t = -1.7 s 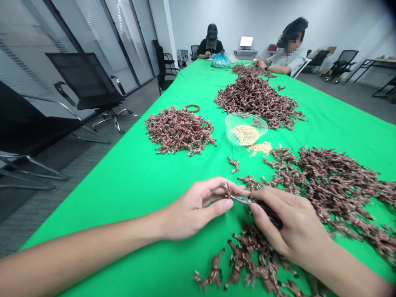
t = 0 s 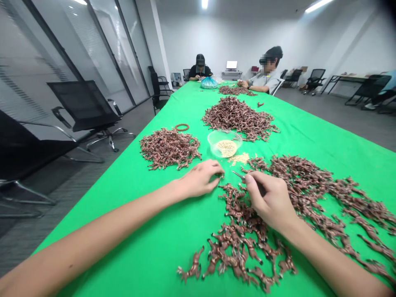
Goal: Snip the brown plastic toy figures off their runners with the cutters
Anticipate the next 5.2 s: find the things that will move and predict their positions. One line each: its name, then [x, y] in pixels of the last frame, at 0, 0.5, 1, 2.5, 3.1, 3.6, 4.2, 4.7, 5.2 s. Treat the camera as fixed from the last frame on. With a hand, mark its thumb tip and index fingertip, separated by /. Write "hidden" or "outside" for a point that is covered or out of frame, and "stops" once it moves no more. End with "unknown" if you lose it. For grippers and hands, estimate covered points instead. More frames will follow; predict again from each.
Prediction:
black-handled metal cutters: [249, 181] [249, 182] [237, 192] [232, 203] [231, 203] [233, 206] [249, 181] [239, 196] [233, 204]
brown plastic toy figure: [220, 175] [217, 172] [211, 188] [208, 200] [208, 200] [209, 201] [200, 186] [199, 193] [207, 201]
left hand: [221, 181]/[228, 177] [222, 178]/[225, 173] [215, 200]/[218, 182] [212, 201]/[207, 202] [214, 201]/[208, 203] [216, 203]/[209, 202] [207, 188]/[202, 186] [208, 192]/[205, 184] [211, 203]/[209, 193]
right hand: [247, 180]/[247, 190] [246, 181]/[246, 191] [235, 192]/[237, 199] [228, 203]/[228, 207] [227, 205]/[227, 207] [228, 209]/[232, 203] [247, 181]/[244, 180] [239, 196]/[235, 193] [229, 207]/[229, 197]

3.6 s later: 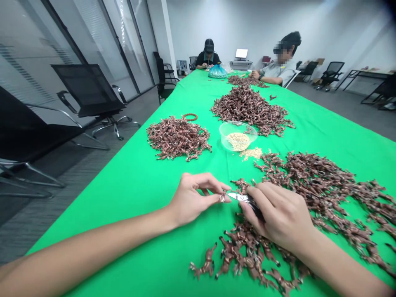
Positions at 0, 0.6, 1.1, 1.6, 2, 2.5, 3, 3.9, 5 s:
black-handled metal cutters: [249, 202] [268, 176] [257, 192] [249, 200] [245, 202] [245, 204] [249, 201] [246, 203] [259, 198]
brown plastic toy figure: [223, 196] [214, 180] [214, 190] [221, 195] [217, 195] [216, 195] [216, 189] [217, 189] hidden
left hand: [231, 198]/[223, 196] [223, 182]/[216, 179] [224, 186]/[219, 177] [226, 198]/[224, 187] [226, 202]/[230, 193] [225, 201]/[230, 195] [222, 197]/[226, 190] [223, 197]/[227, 191] [182, 120]/[177, 111]
right hand: [243, 205]/[247, 199] [266, 177]/[261, 176] [257, 193]/[252, 189] [245, 203]/[244, 193] [241, 205]/[244, 191] [241, 208]/[244, 191] [246, 202]/[242, 201] [242, 201]/[242, 212] [252, 195]/[248, 203]

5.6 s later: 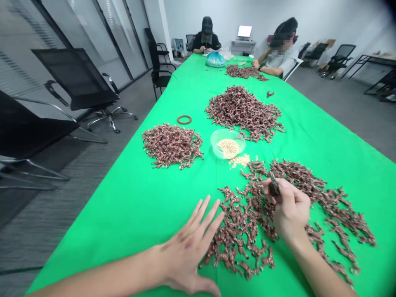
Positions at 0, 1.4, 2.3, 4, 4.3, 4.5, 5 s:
black-handled metal cutters: [274, 186] [224, 222] [179, 195] [183, 194] [182, 195] stops
left hand: outside/[225, 216] [230, 241]/[233, 211] [185, 198]/[186, 188] [189, 199]/[189, 189] [188, 199]/[189, 189] [188, 200]/[188, 190] [188, 203]/[190, 191]
right hand: [279, 183]/[265, 181] [231, 254]/[236, 200] outside unknown

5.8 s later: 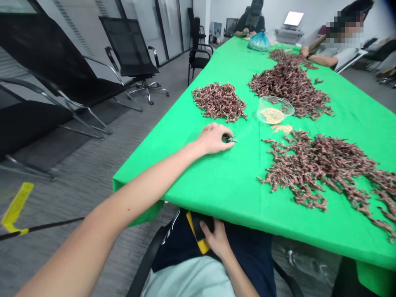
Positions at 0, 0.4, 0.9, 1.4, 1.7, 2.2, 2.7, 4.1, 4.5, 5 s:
right hand: [204, 223]/[206, 217] [202, 234]/[201, 218] [201, 240]/[200, 218] [200, 240]/[200, 217] [200, 241]/[201, 218] [201, 222]/[206, 217] [187, 239]/[204, 209] [191, 236]/[204, 210] [197, 234]/[206, 210] [192, 240]/[205, 210]

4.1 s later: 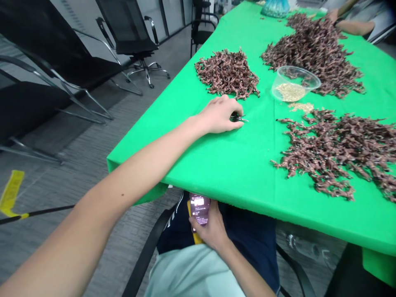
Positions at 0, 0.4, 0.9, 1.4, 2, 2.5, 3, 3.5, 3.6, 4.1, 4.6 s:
right hand: [194, 219]/[207, 195] [200, 218]/[208, 195] [194, 223]/[208, 195] [197, 226]/[208, 196] [199, 226]/[208, 196] [198, 229]/[209, 195] [200, 226]/[208, 196] [203, 222]/[209, 196] [205, 218]/[209, 197] stops

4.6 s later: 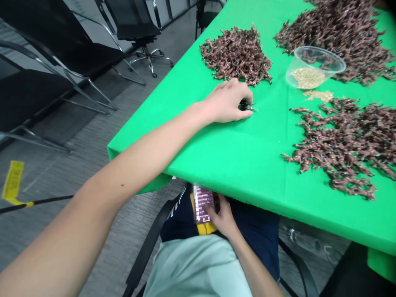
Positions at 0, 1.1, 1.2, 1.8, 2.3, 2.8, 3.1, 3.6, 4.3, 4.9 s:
right hand: [207, 207]/[210, 195] [205, 217]/[211, 192] [205, 219]/[211, 191] [210, 213]/[211, 191] [199, 218]/[210, 189] [206, 204]/[209, 189] [208, 202]/[210, 188] [214, 200]/[211, 188] [212, 201]/[210, 191] [205, 208]/[212, 187]

